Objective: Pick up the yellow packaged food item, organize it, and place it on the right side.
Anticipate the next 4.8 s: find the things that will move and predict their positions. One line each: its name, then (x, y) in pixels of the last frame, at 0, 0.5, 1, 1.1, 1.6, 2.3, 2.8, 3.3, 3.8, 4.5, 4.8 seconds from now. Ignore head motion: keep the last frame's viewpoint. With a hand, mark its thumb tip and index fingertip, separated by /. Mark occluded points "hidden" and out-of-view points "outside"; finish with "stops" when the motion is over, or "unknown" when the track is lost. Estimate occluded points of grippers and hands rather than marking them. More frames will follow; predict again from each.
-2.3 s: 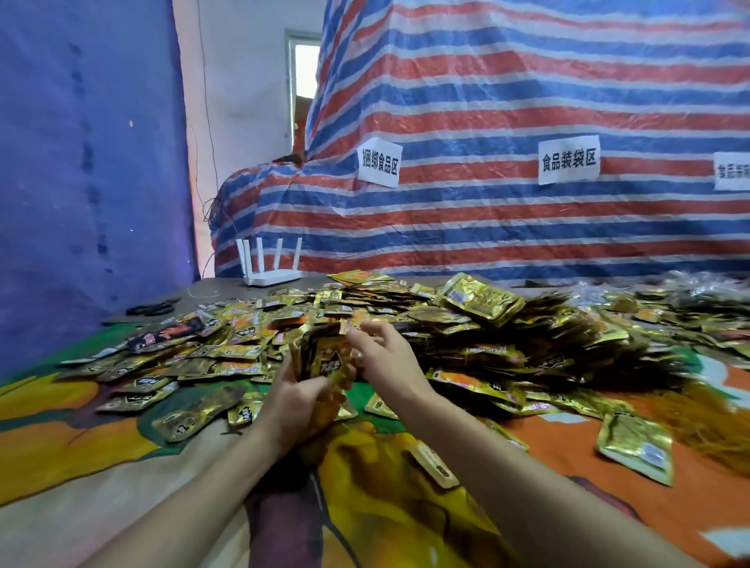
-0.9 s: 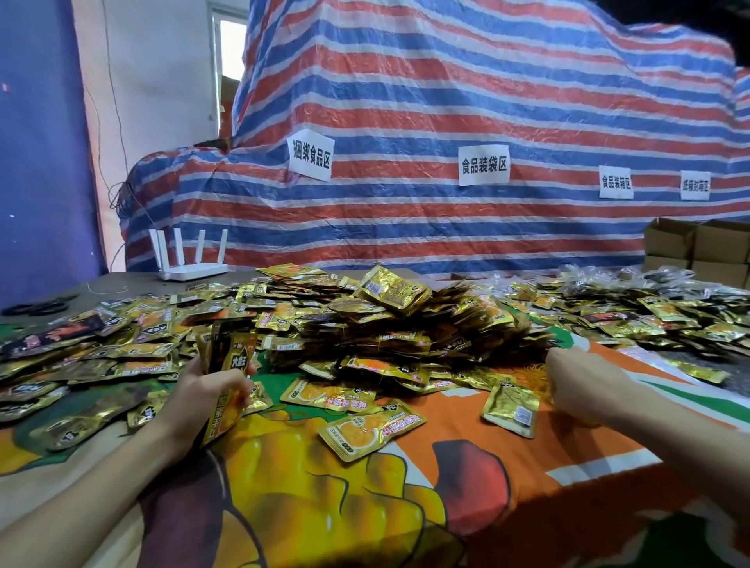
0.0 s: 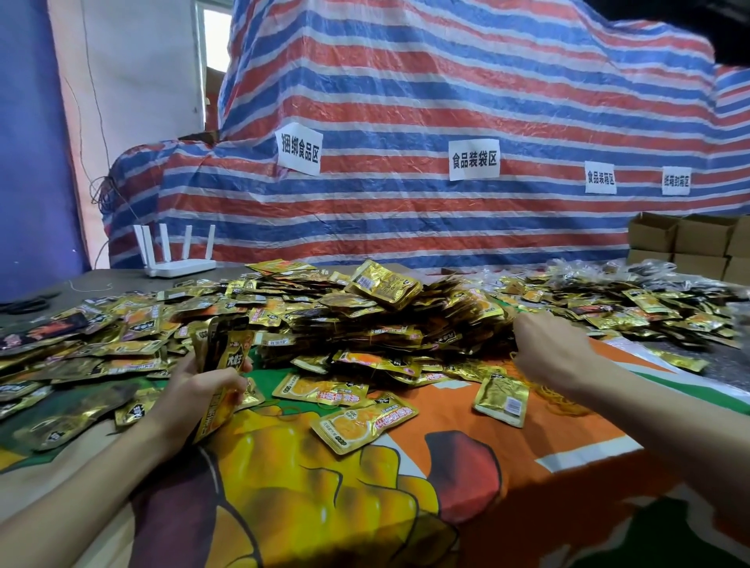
bundle of gold and orange snack packets: (220, 372) (217, 375) (204, 379) (207, 380) (201, 382) (199, 383) (205, 387) (193, 370) (188, 362) (222, 352) (275, 302)
yellow rubber band: hidden (377, 352) (241, 351) (240, 361) (242, 359) (253, 341) (260, 337) (210, 376) hidden hidden hidden
left hand: (244, 383)/(244, 371) (242, 380)/(265, 364) (230, 373)/(236, 376) (230, 375)/(234, 378) (223, 371)/(243, 369) (222, 370)/(238, 363) (233, 377)/(250, 368) (198, 326)/(209, 344) (161, 304)/(207, 330) (230, 322)/(258, 341) (231, 325)/(249, 342)

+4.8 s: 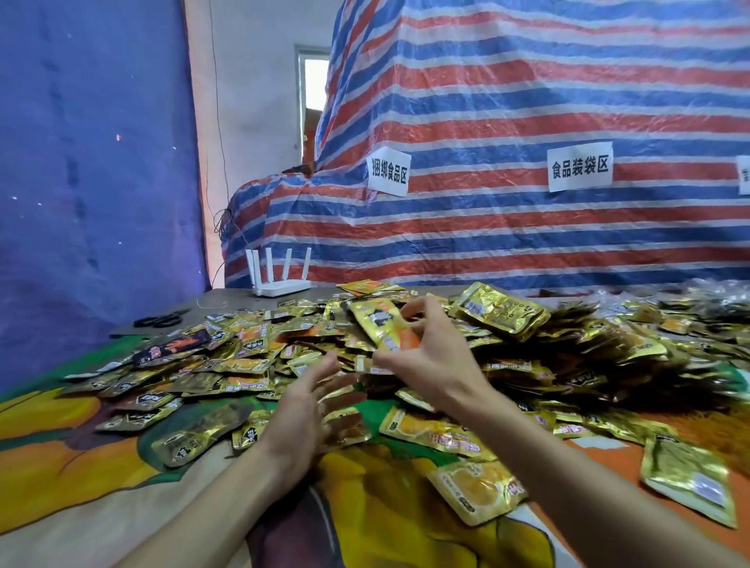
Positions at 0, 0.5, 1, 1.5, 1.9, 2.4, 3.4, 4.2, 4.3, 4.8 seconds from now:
bundle of gold and orange snack packets: (387, 329) (523, 298) (533, 299) stops
bundle of gold snack packets: hidden hidden hidden hidden (227, 384) (196, 323) (338, 379) (343, 395) (339, 393) (341, 388)
left hand: (344, 353)/(357, 370) (357, 379)/(364, 382) (291, 319)/(293, 315) (238, 393)/(242, 365) (245, 369)/(257, 356) (175, 301)/(183, 312) (317, 341)/(329, 328) (369, 411)/(378, 396) (360, 408)/(374, 394) (374, 420)/(351, 359)
right hand: (367, 358)/(396, 313) (512, 300)/(529, 300) (427, 305)/(442, 284) (289, 394)/(314, 370) (292, 389)/(305, 381) (280, 390)/(286, 385) (363, 358)/(354, 344) (364, 356)/(343, 368) (363, 360)/(346, 366) (382, 348)/(384, 346)

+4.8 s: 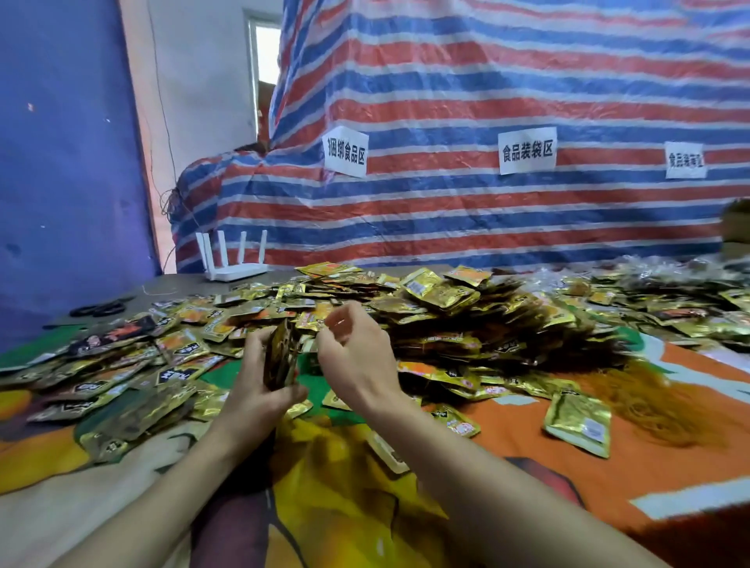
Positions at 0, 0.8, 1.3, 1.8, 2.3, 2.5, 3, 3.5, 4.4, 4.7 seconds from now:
bundle of gold snack packets: (280, 365) (280, 366) (281, 366) (283, 367) (268, 380) (266, 380) (256, 379) (263, 384) (240, 366) (252, 361)
yellow rubber band: hidden hidden hidden hidden (360, 339) (298, 347) (300, 353) (311, 347) (266, 374) hidden
left hand: (311, 392)/(291, 338) (314, 396)/(298, 372) (309, 391)/(299, 371) (311, 393)/(302, 376) (295, 385)/(315, 358) (289, 379)/(306, 361) (276, 373)/(291, 343) (280, 377)/(304, 351) (253, 353)/(270, 333) (269, 352)/(285, 359)
right hand: (319, 326)/(322, 324) (614, 384)/(610, 381) (632, 365)/(622, 368) (592, 339)/(593, 333) (370, 326)/(370, 317) (304, 338)/(308, 326) (316, 356)/(301, 357) (336, 335)/(325, 324) (250, 405)/(266, 355) (248, 412)/(273, 356)

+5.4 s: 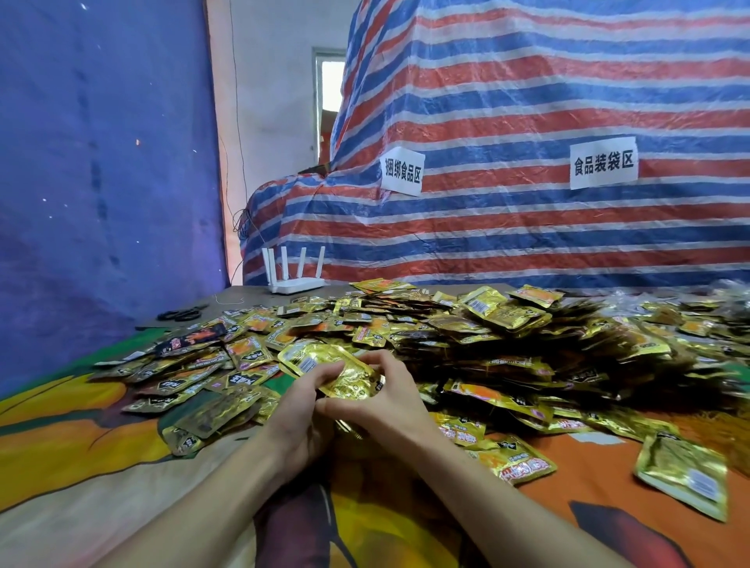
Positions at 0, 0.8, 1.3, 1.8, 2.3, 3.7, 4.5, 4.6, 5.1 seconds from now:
bundle of gold snack packets: (334, 375) (356, 349) (497, 270) (507, 293) stops
bundle of gold snack packets: hidden hidden hidden hidden (310, 426) (341, 370) (317, 378) (313, 375) (345, 374)
left hand: (349, 367)/(371, 375) (347, 356)/(363, 365) (353, 370)/(370, 373) (343, 366)/(345, 363) (230, 425)/(237, 390) (253, 356)/(243, 338) (331, 363)/(358, 372) (329, 364)/(357, 369) (362, 414)/(361, 373)
right hand: (317, 408)/(349, 357) (347, 385)/(371, 340) (485, 289)/(502, 271) (425, 302)/(445, 281) (297, 416)/(295, 384) (337, 336)/(344, 350) (325, 353)/(314, 357) (321, 349)/(326, 350) (342, 314)/(325, 334)

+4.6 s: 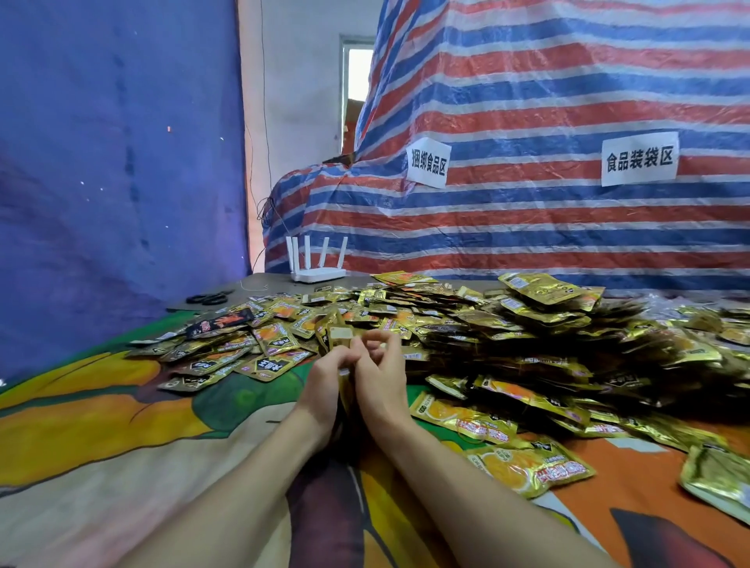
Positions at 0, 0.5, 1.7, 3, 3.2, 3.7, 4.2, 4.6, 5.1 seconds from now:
bundle of gold snack packets: (343, 363) (376, 363) (375, 364) (358, 367) (363, 368) (321, 351) (344, 346) (354, 354) (401, 313)
yellow rubber band: hidden hidden (467, 424) (397, 354) (398, 346) (349, 360) hidden hidden hidden
left hand: (360, 353)/(388, 359) (392, 403)/(391, 363) (389, 400)/(390, 371) (373, 379)/(390, 365) (383, 369)/(392, 365) (329, 335)/(351, 339) (358, 335)/(385, 342) (373, 343)/(393, 344) (379, 330)/(393, 343)
right hand: (352, 338)/(357, 338) (376, 304)/(357, 323) (465, 424)/(464, 422) (432, 350)/(409, 340) (402, 354)/(394, 317) (344, 388)/(358, 343) (356, 383)/(365, 328) (380, 376)/(390, 350) (401, 339)/(412, 306)

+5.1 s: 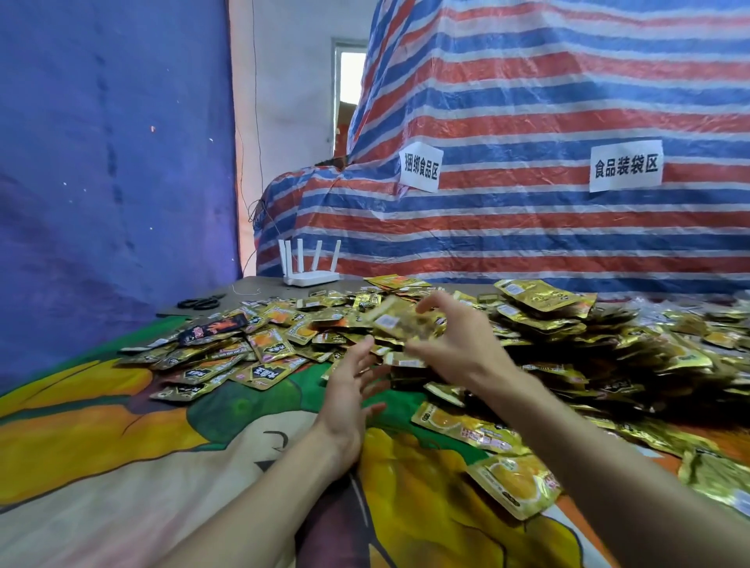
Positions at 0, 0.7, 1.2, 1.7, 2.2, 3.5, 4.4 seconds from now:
handful of gold snack packets: hidden hidden hidden (174, 381) (182, 378) (205, 386) (312, 344)
handful of gold snack packets: hidden hidden (265, 372) (263, 376) (292, 384) (321, 391) (382, 357)
left hand: (380, 338)/(393, 350) (336, 335)/(337, 331) (220, 392)/(213, 365) (201, 380)/(203, 371) (219, 377)/(215, 369) (218, 385)/(218, 361) (313, 366)/(311, 349)
right hand: (401, 347)/(412, 314) (365, 339)/(377, 312) (311, 377)/(298, 354) (255, 386)/(276, 382) (288, 393)/(301, 387) (303, 388)/(306, 380) (391, 358)/(377, 361)

